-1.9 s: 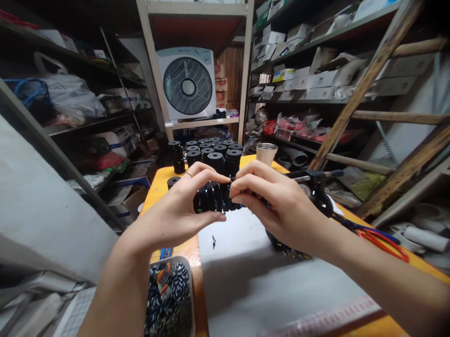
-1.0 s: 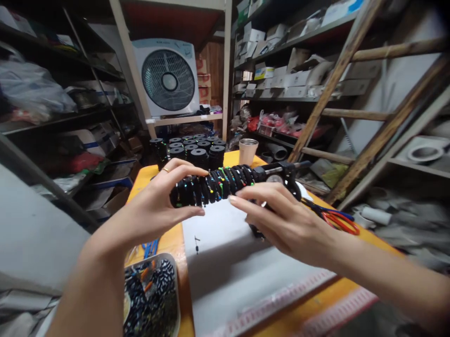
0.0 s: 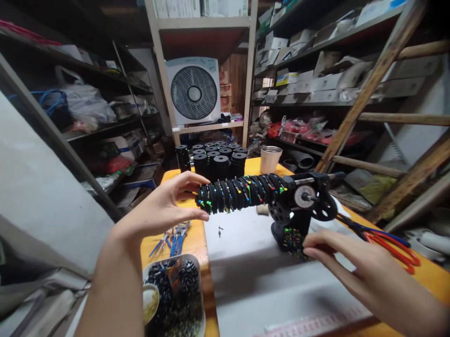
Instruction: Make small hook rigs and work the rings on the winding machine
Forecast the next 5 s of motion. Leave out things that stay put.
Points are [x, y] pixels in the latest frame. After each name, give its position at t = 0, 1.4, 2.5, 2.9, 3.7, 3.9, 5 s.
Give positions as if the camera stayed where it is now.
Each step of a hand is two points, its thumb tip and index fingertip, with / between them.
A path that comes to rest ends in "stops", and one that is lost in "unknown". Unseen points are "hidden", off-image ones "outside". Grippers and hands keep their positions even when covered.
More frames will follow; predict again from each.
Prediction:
stack of black foam rings wound with rigs: [238, 193] [217, 200] [216, 203] [218, 201] [236, 193] stops
small hook rig with swivel: [219, 231] [219, 231] [219, 231] [219, 231] [222, 229] [225, 219] hidden
left hand: [209, 215]/[209, 186] [208, 215]/[209, 189] [207, 216]/[206, 190] [206, 217]/[206, 191] [206, 176]/[207, 200] [209, 178]/[204, 183] [218, 215]/[215, 179]
right hand: [310, 249]/[309, 250] [211, 190]/[210, 193] [213, 196]/[211, 200] [217, 205]/[211, 206] [361, 242]/[349, 220] [342, 262]/[334, 262] [328, 260]/[326, 257]

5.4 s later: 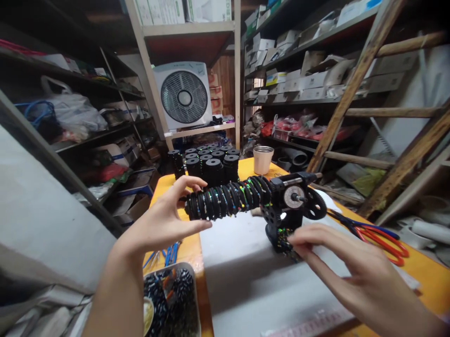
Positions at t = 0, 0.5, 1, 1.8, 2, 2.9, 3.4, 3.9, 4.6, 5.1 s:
stack of black foam rings wound with rigs: [229, 198] [213, 205] [209, 206] [210, 209] [210, 211] [226, 198] [228, 200] stops
small black spindle end nut: [187, 206] [187, 206] [187, 206] [187, 206] [187, 206] [187, 206] [187, 206] [187, 206] [187, 206] [192, 234]
left hand: [208, 220]/[204, 189] [207, 220]/[203, 199] [208, 223]/[203, 200] [204, 227]/[203, 199] [204, 228]/[203, 201] [182, 203]/[186, 189] [184, 199]/[176, 186] [188, 192]/[184, 189] [172, 229]/[170, 218] [190, 240]/[186, 230]
right hand: [301, 249]/[297, 243] [213, 198]/[204, 203] [210, 201]/[203, 204] [214, 207]/[208, 214] [211, 212]/[209, 217] [367, 213]/[349, 189] [312, 194]/[299, 195] [345, 184]/[330, 177] unknown

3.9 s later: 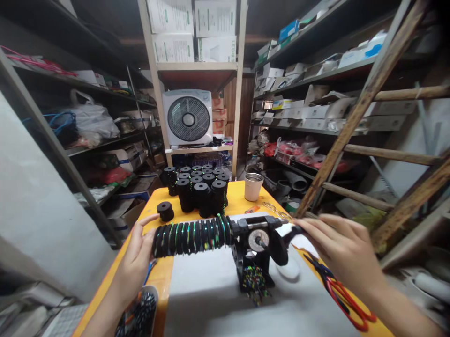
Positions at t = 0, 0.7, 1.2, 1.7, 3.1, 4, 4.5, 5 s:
small black spindle end nut: [152, 240] [152, 240] [154, 265] hidden [176, 328] stops
left hand: [156, 226]/[159, 218] [138, 258]/[142, 244] [155, 268]/[154, 257] unknown

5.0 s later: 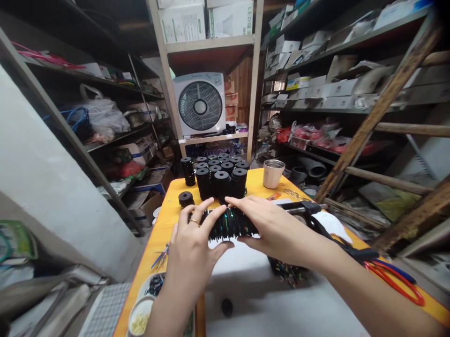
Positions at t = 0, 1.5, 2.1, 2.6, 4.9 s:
stack of black foam rings wound with rigs: [226, 223] [222, 225] [229, 222] [49, 266] [176, 183]
left hand: [225, 238]/[224, 206] [191, 246]/[189, 229] [195, 249]/[189, 231] [9, 284]/outside [180, 193]/[173, 184]
right hand: [242, 234]/[227, 200] [242, 254]/[222, 213] [266, 227]/[255, 200] [106, 289]/[120, 242] unknown

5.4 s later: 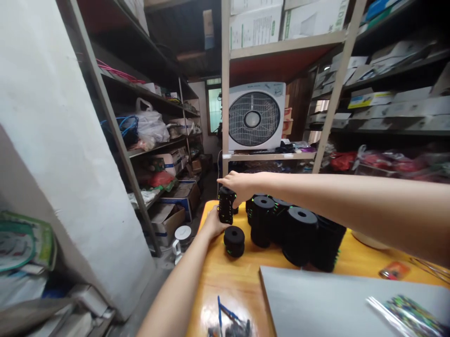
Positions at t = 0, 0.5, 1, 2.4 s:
stack of black foam rings wound with rigs: [226, 205] [232, 204] [229, 208] [230, 214]
left hand: [228, 215]/[225, 209] [231, 214]/[229, 210] [233, 216]/[229, 206] [210, 212]/[208, 208]
right hand: [239, 206]/[218, 181] [215, 168]/[209, 161] [237, 209]/[220, 201] [235, 210]/[224, 204]

